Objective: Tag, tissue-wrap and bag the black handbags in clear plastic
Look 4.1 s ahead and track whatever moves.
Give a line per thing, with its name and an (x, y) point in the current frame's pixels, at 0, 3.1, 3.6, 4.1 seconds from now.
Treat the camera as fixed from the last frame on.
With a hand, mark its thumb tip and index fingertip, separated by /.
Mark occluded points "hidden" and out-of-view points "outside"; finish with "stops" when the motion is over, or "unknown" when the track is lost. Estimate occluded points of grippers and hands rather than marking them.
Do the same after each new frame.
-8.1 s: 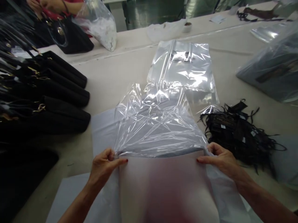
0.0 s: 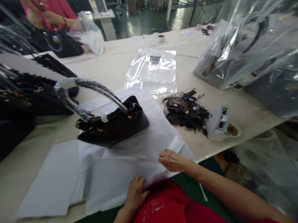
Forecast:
black handbag with wrapped handles: (113, 125) hidden hidden (126, 151)
white tissue sheet: (133, 158) (126, 124) (109, 129) (135, 169)
right hand: (164, 164)/(164, 166) (133, 106)/(132, 104) (108, 113)/(111, 117) (117, 154)/(121, 152)

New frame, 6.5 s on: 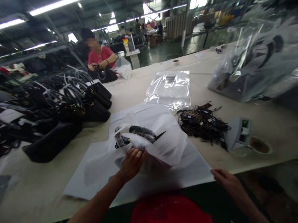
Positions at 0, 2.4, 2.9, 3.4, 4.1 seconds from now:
black handbag with wrapped handles: (142, 147) (129, 149) (129, 149) (144, 147) (147, 126)
white tissue sheet: (156, 149) (127, 139) (127, 139) (147, 153) (153, 140)

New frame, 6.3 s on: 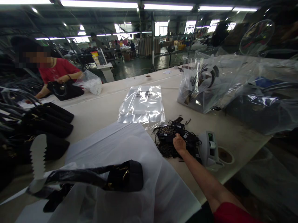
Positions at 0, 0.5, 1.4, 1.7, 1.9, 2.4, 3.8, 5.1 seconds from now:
black hang tag with string: (177, 133) (176, 160) (157, 201) (155, 203) (154, 216) (156, 217) outside outside
right hand: (176, 138)/(175, 135) (178, 158)/(177, 154) (165, 197)/(165, 189) (164, 200)/(163, 192) (164, 210)/(163, 202) (167, 211)/(165, 202) outside outside

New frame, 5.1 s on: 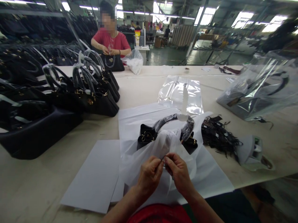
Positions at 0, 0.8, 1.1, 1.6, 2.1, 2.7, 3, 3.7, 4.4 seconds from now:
black hang tag with string: (165, 165) hidden hidden hidden (164, 162) (162, 162) (162, 161) (164, 165) (160, 146)
left hand: (162, 162)/(164, 169) (148, 137)/(151, 130) (153, 135)/(155, 137) (151, 135)/(150, 135) (148, 140)/(146, 139) (151, 137)/(150, 135) (153, 133)/(150, 134) (150, 156)/(151, 155) (147, 161)/(148, 162)
right hand: (166, 156)/(166, 159) (157, 135)/(157, 137) (157, 136)/(157, 137) (158, 139)/(157, 139) (158, 141)/(158, 142) (158, 141)/(158, 144) (157, 141)/(158, 144) (157, 149)/(158, 145) (156, 149)/(157, 147)

